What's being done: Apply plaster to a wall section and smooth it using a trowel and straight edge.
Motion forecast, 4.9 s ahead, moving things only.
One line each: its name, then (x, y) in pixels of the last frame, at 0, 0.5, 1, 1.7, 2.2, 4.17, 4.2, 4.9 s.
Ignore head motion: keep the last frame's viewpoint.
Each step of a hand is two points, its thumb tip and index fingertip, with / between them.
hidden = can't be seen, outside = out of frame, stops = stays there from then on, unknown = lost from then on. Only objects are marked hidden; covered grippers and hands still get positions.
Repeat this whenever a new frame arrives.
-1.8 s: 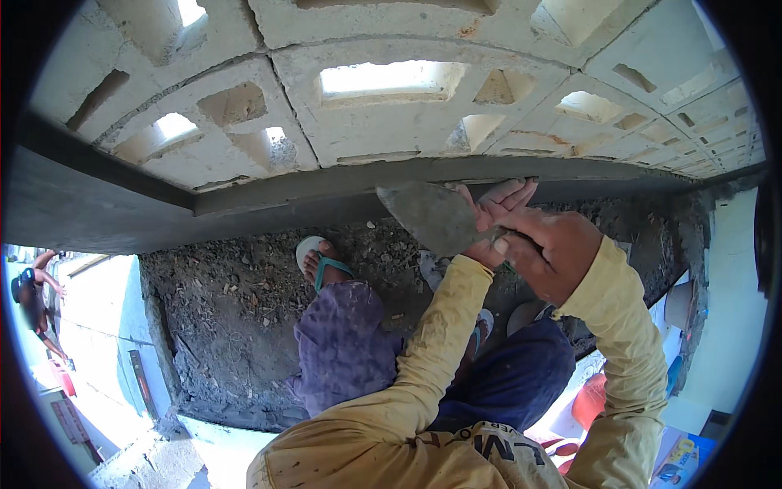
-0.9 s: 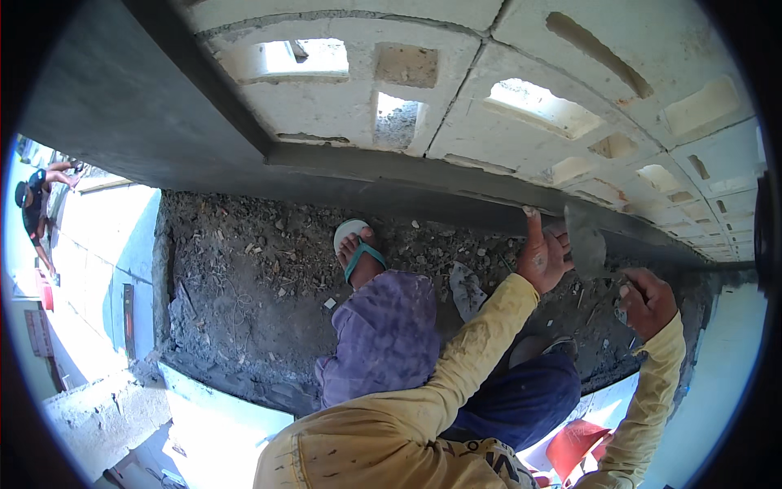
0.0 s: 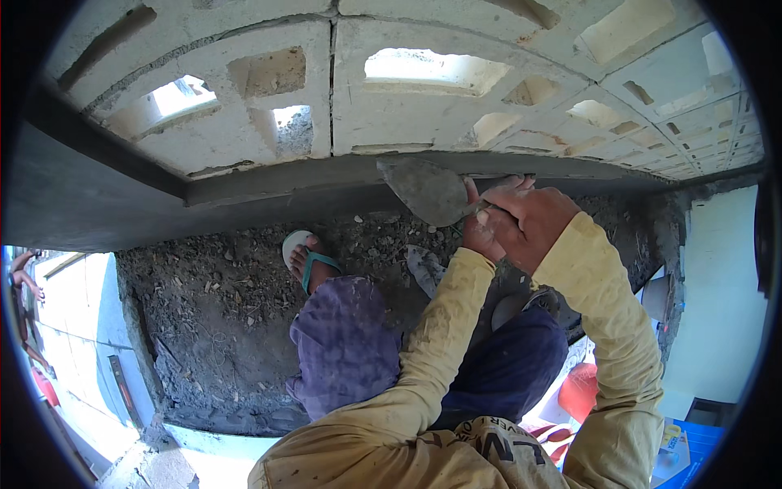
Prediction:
pointed steel trowel with blue handle: (433, 194) (560, 191) (610, 193) (620, 214) (601, 195) (599, 190) (600, 190) (606, 192)
long wooden straight edge: (489, 178) (503, 178) (536, 175) (528, 174) (501, 169) (412, 171) (409, 170) (410, 163)
left hand: (474, 181)/(521, 174) (449, 179)/(515, 175) (449, 180)/(519, 178) (442, 175)/(486, 180) (440, 176)/(442, 178) (199, 261)/(217, 242) (201, 248)/(218, 235) (201, 197)/(219, 194)
right hand: (495, 218)/(493, 208) (594, 210)/(590, 203) (632, 206)/(627, 205) (598, 202)/(591, 211) (589, 172)/(582, 177) (578, 157)/(570, 160) (579, 157)/(570, 159) (586, 161)/(578, 162)

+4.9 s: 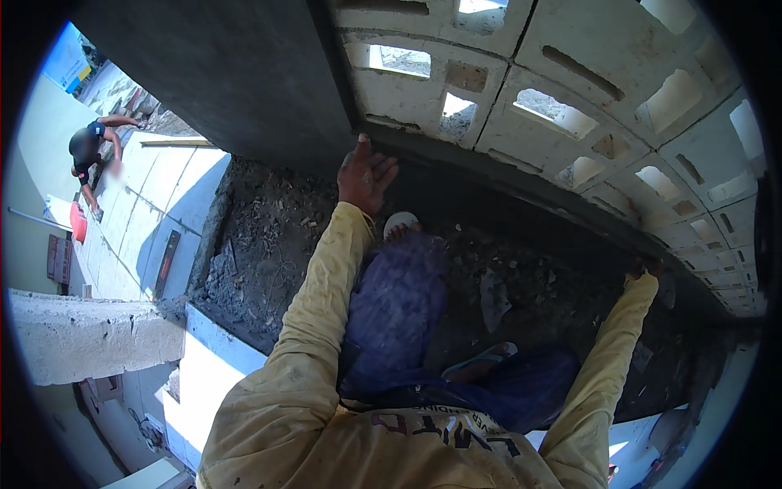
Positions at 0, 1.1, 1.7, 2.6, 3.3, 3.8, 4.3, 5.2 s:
pointed steel trowel with blue handle: (666, 289) (663, 291) (666, 290) (660, 288) (628, 282) (637, 319) (638, 345) (586, 388)
long wooden straight edge: (519, 191) (515, 188) (515, 188) (510, 187) (477, 190) (513, 236) (598, 303) (629, 301)
left hand: (362, 137)/(371, 145) (362, 136)/(372, 146) (360, 136)/(371, 146) (350, 136)/(361, 146) (300, 137)/(313, 147) (269, 162)/(289, 159) (386, 212)/(429, 192) (670, 229)/(625, 227)
right hand: (659, 253)/(651, 254) (657, 251)/(650, 251) (659, 251)/(651, 251) (655, 250)/(647, 249) (623, 246)/(613, 247) (635, 285)/(629, 284) (658, 344)/(652, 344) (572, 392)/(561, 400)

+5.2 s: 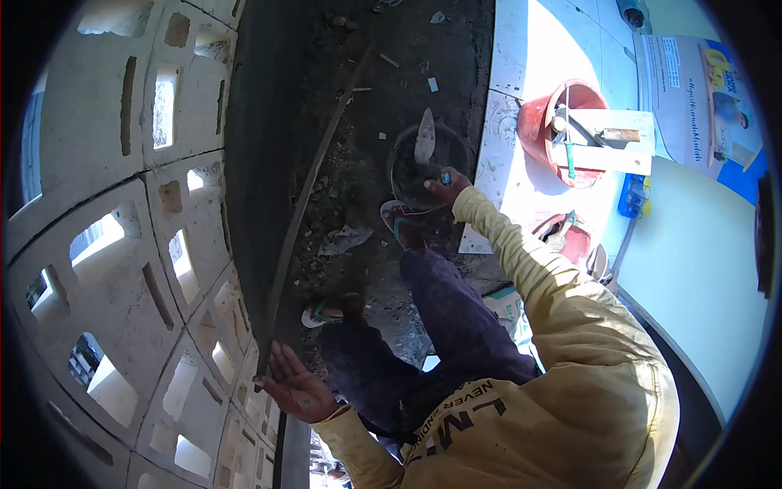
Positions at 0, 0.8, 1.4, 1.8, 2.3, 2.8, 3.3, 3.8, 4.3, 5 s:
pointed steel trowel with blue handle: (426, 142) (384, 202) (429, 103) outside outside outside outside (386, 3) (369, 10) outside
long wooden straight edge: (302, 205) (310, 142) outside hidden hidden outside (326, 34) (335, 119) (330, 126) (301, 70)
black mortar bucket: (428, 166) (427, 170) (446, 138) outside outside outside stops
left hand: (260, 387)/(265, 359) (231, 400)/(216, 358) unknown
right hand: (426, 183)/(438, 174) (407, 230)/(412, 212) (438, 138)/(451, 138) outside outside outside outside (402, 13)/(400, 4) (395, 7)/(382, 4) outside

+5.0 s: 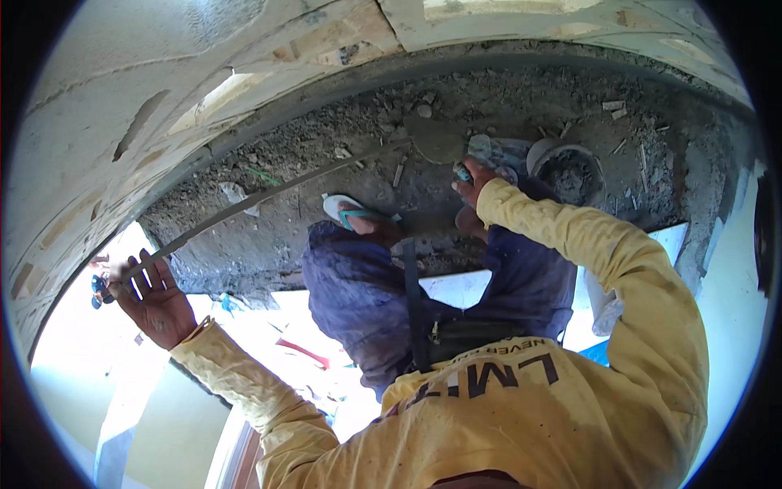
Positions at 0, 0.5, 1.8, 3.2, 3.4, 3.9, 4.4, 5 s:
pointed steel trowel with blue handle: (437, 141) (282, 197) (254, 425) (467, 182) (438, 199) (283, 391) (293, 391) (482, 141)
long wooden straight edge: (259, 198) (220, 223) (228, 425) (308, 358) (282, 354) (202, 389) (254, 318) (315, 192)
left hand: (121, 283)/(122, 266) (125, 289)/(133, 275) (192, 461)/(176, 426) (182, 446)/(179, 443) (184, 430)/(173, 423) (178, 420)/(156, 404) (189, 382)/(176, 360) (173, 344)/(157, 311)
right hand: (454, 185)/(463, 163) (330, 227)/(322, 201) (321, 413)/(312, 373) (493, 234)/(496, 200) (464, 245)/(469, 212) (354, 386)/(348, 360) (376, 369)/(363, 337) (474, 170)/(474, 157)

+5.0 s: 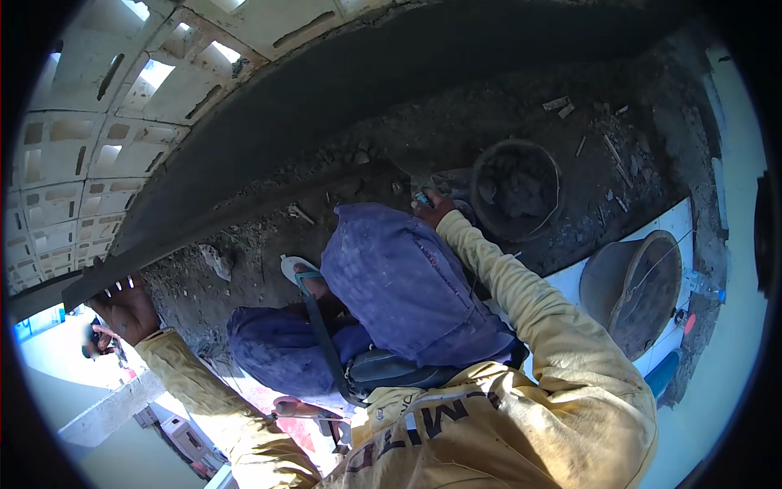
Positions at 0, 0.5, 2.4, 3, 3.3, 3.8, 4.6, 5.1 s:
pointed steel trowel with blue handle: (415, 175) (414, 179) (546, 258) (537, 198) hidden hidden hidden hidden
long wooden straight edge: (232, 214) (239, 215) (272, 131) (159, 235) (179, 264) (252, 191) (268, 92) (267, 89)
left hand: (87, 293)/(89, 267) (88, 288)/(91, 266) (46, 190)/(55, 143) (86, 281)/(93, 260) (108, 303)/(121, 296) (137, 270)/(150, 257) (174, 176)/(195, 164) (179, 170)/(193, 160)
right hand: (410, 205)/(413, 196) (426, 211)/(437, 197) (536, 298)/(532, 296) (563, 221)/(566, 215) (549, 183)/(542, 173) (457, 116)/(438, 124) (474, 4)/(463, 10) outside/(461, 5)

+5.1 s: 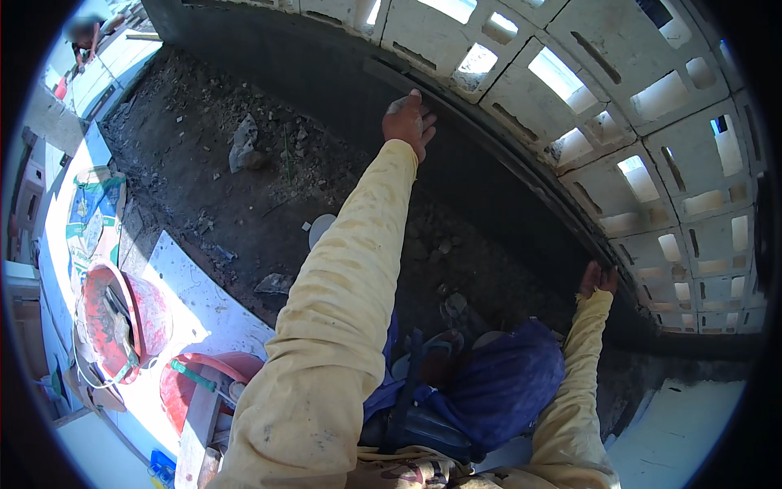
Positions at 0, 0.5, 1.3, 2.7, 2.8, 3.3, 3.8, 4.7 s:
long wooden straight edge: (519, 167) (528, 169) (524, 165) (542, 189) (540, 187) (539, 188) (541, 177) (543, 154)
left hand: (417, 92)/(415, 98) (421, 90)/(420, 95) (421, 89)/(420, 95) (393, 72)/(392, 74) (390, 70)/(388, 73) (372, 60)/(375, 66) (368, 54)/(371, 63) (365, 51)/(371, 59)
right hand: (617, 267)/(606, 261) (616, 265)/(606, 260) (616, 265)/(606, 260) (606, 252)/(596, 261) (604, 250)/(594, 259) (603, 264)/(596, 262) (601, 264)/(596, 263) (604, 276)/(602, 279)

